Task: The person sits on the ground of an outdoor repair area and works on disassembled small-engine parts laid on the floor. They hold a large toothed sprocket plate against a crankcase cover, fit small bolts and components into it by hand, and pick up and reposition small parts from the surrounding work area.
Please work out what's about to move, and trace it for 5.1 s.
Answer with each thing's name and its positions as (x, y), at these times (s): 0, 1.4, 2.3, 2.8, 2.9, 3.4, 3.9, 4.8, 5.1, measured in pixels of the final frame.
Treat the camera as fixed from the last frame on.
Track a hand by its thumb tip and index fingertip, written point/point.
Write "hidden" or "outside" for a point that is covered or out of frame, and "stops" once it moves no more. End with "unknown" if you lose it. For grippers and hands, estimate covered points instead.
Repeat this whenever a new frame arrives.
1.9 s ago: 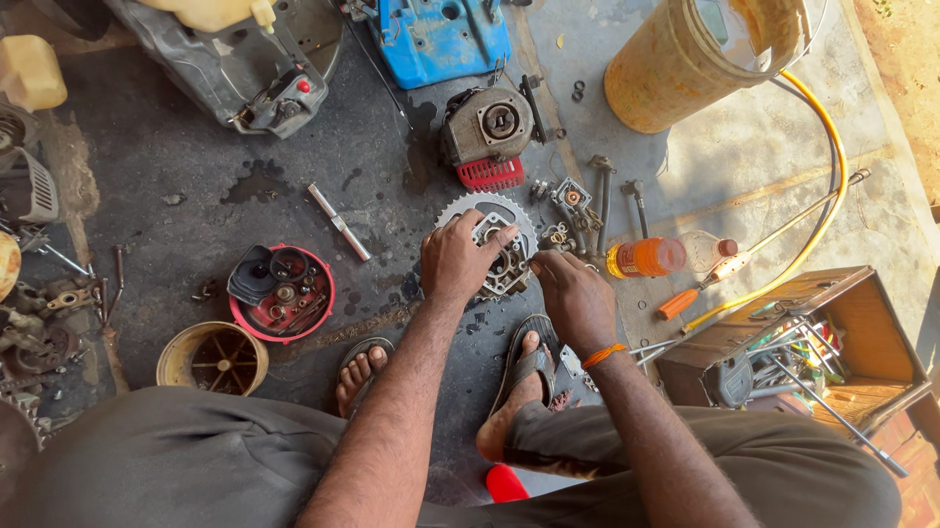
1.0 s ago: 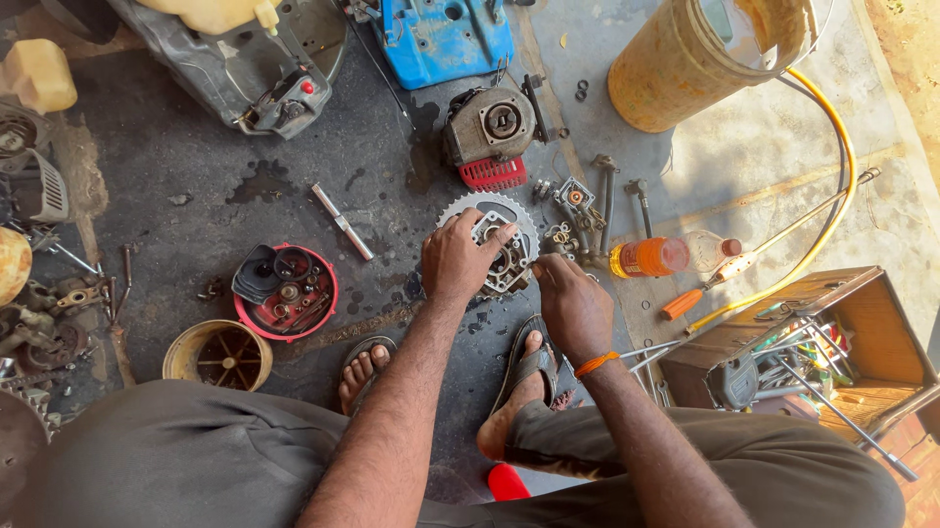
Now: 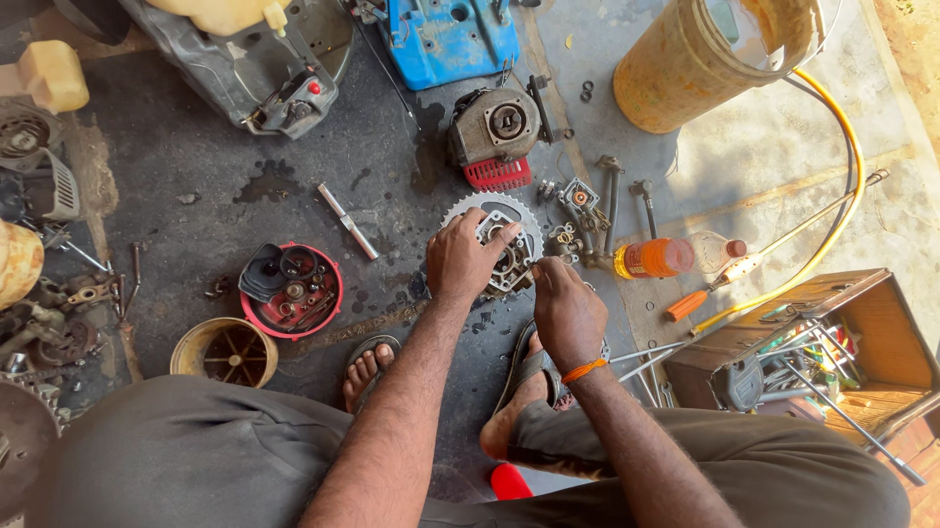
right hand: (537, 266)/(541, 264) (537, 268)/(544, 269) (539, 268)/(545, 269) (536, 271)/(541, 272) (536, 270)/(542, 271) (539, 268)/(544, 269) (538, 267)/(543, 269) (539, 269)/(545, 271) (554, 253)/(558, 251)

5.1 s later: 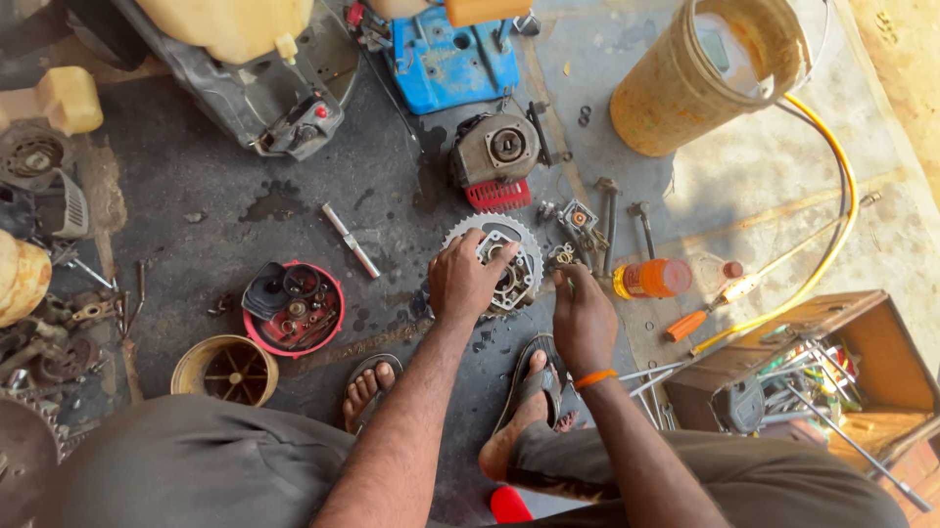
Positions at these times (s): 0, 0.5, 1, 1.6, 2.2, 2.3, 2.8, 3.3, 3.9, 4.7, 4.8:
left hand: (516, 246)/(482, 237) (517, 248)/(483, 240) (517, 244)/(483, 236) (519, 244)/(484, 235) (518, 245)/(484, 239) (516, 244)/(484, 240) (509, 235)/(476, 234) (489, 236)/(461, 248) (499, 237)/(476, 239) stops
right hand: (553, 274)/(557, 272) (541, 290)/(543, 288) (523, 313)/(529, 308) (528, 303)/(535, 300) (548, 281)/(547, 269) (544, 284)/(548, 272) (530, 300)/(535, 302) (548, 292)/(552, 286) (531, 291)/(538, 295) stops

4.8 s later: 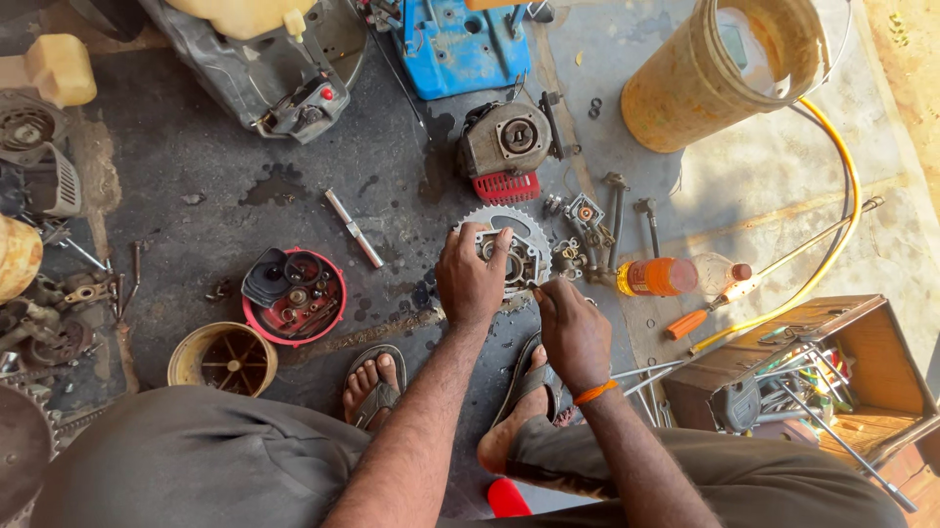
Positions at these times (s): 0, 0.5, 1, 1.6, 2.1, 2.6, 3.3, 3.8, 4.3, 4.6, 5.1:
aluminium crankcase housing: (504, 263) (505, 265) (506, 263) (507, 263) (505, 264) (507, 269) (509, 270) (491, 249) (411, 237) (392, 248) (397, 292)
green-handled utility knife: (535, 289) hidden hidden hidden hidden hidden (844, 272) (757, 320) (750, 298) (759, 303) (784, 318)
left hand: (508, 229)/(484, 231) (509, 232)/(486, 234) (509, 232)/(485, 235) (508, 232)/(483, 234) (506, 230)/(484, 232) (477, 214)/(485, 214) (555, 300)/(488, 216) (501, 246)/(462, 213) (365, 227)/(417, 220) (400, 232)/(359, 229) (432, 292)/(371, 271)
right hand: (537, 290)/(545, 291) (545, 296)/(545, 285) (543, 294)/(547, 290) (543, 290)/(548, 290) (530, 297)/(536, 300) (520, 319)/(523, 314) (826, 274)/(800, 257) (707, 319)/(706, 285) (691, 296)/(698, 267) (705, 305)/(712, 276) (742, 324)/(738, 291)

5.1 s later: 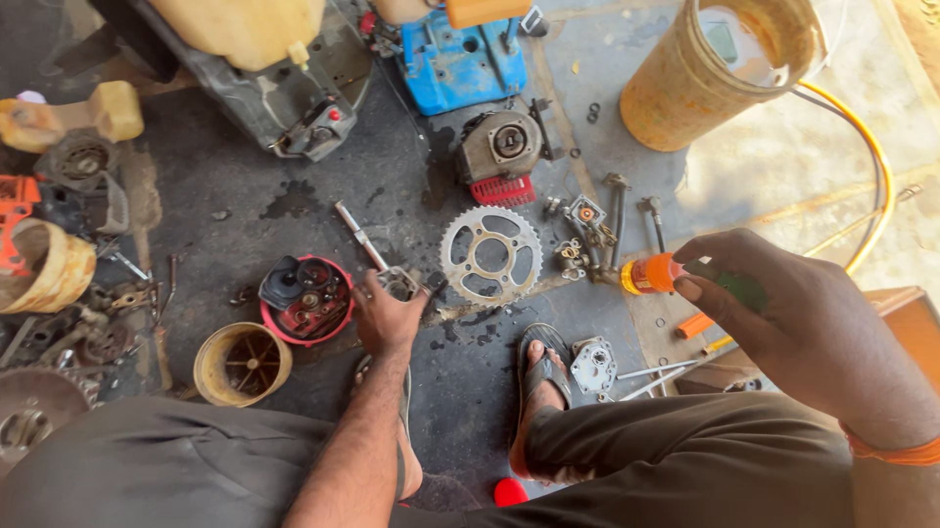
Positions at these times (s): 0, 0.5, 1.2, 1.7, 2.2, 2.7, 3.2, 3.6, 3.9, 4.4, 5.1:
aluminium crankcase housing: (397, 289) (504, 354) (598, 303) (601, 311) stops
flat crankcase cover with bearing: (593, 367) (593, 367) (593, 367) (595, 364) (609, 374) (522, 264) (492, 267) (497, 272) (500, 273) stops
green-handled utility knife: (730, 283) (789, 326) (800, 310) (798, 304) (798, 305) (748, 286) (602, 271) (594, 281) (594, 289) (576, 294) (579, 291)
left hand: (428, 288)/(370, 269) (514, 379)/(490, 316) (594, 313)/(626, 288) (588, 418)/(611, 352) (606, 406)/(622, 351) (542, 292)/(529, 204) (496, 298)/(493, 215) (530, 305)/(467, 224) (526, 303)/(477, 244) (528, 297)/(457, 243) (522, 304)/(488, 217)
right hand: (688, 290)/(689, 260) (745, 332)/(743, 296) (749, 322)/(760, 275) (746, 319)/(750, 258) (748, 304)/(754, 268) (701, 276)/(700, 241) (587, 274)/(585, 269) (574, 286)/(572, 276) (575, 294)/(575, 278) (559, 300)/(566, 290) (562, 293)/(569, 285)

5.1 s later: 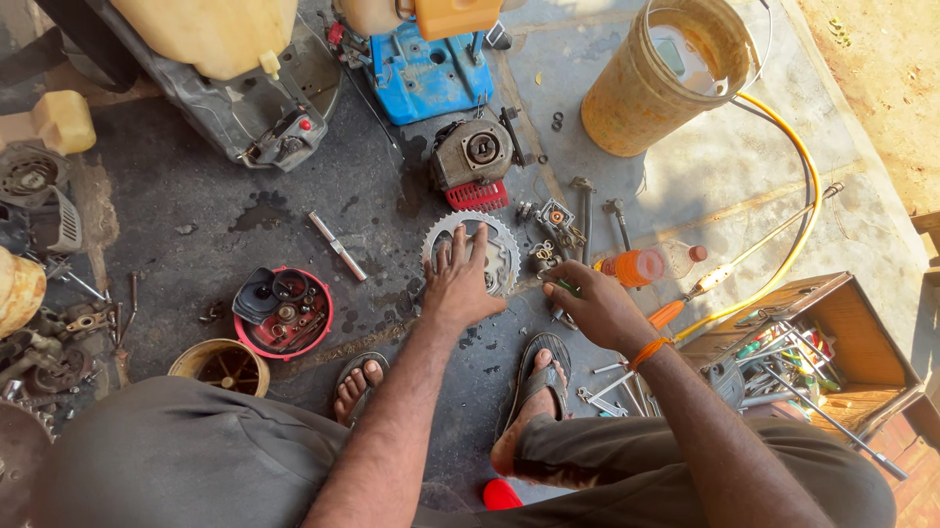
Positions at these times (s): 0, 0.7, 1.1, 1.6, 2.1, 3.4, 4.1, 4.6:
flat crankcase cover with bearing: (488, 265) (492, 262) (478, 243) (475, 234) (476, 236) (461, 241) (459, 199) (451, 226)
green-handled utility knife: (562, 285) (539, 267) (536, 265) (522, 265) (521, 272) (516, 277) (516, 261) (515, 266)
right hand: (548, 287)/(552, 280) (526, 265)/(525, 263) (521, 260)/(519, 254) (518, 264)/(520, 262) (515, 269)/(517, 268) (510, 271)/(514, 276) (514, 265)/(518, 270) (514, 273)/(517, 272)

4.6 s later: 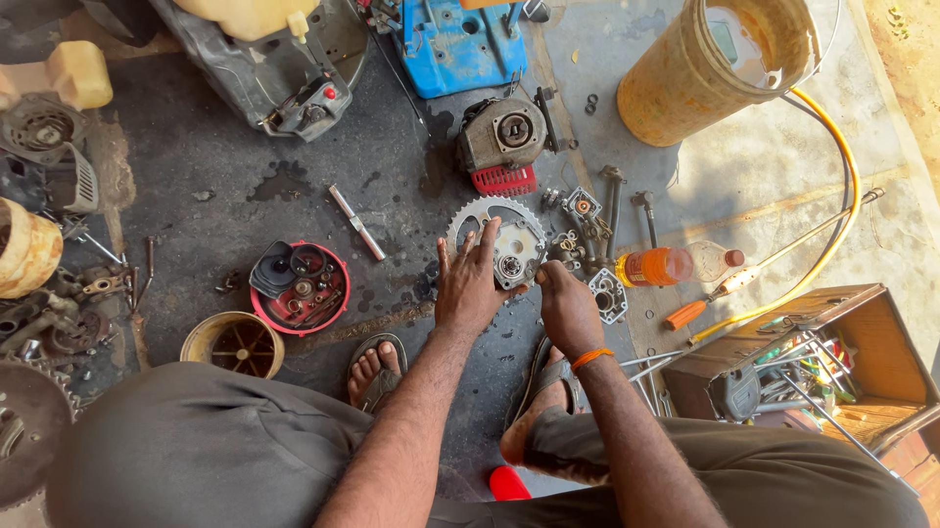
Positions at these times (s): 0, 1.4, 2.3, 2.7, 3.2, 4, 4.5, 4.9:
flat crankcase cover with bearing: (511, 255) (514, 253) (514, 252) (515, 252) (513, 254) (512, 252) (502, 260) (476, 261)
green-handled utility knife: (540, 264) (543, 266) (543, 259) (535, 278) (536, 274) (523, 285) (533, 269) hidden
left hand: (533, 291)/(493, 210) (537, 287)/(492, 209) (541, 287)/(491, 210) (538, 280)/(489, 210) (537, 283)/(488, 209) (533, 281)/(484, 209) (526, 302)/(472, 225) (472, 296)/(486, 214)
right hand: (539, 272)/(541, 270) (539, 271)/(542, 277) (544, 264)/(545, 267) (538, 274)/(541, 277) (538, 278)/(542, 280) (526, 290)/(530, 292) (534, 273)/(534, 269) (529, 275)/(522, 255)

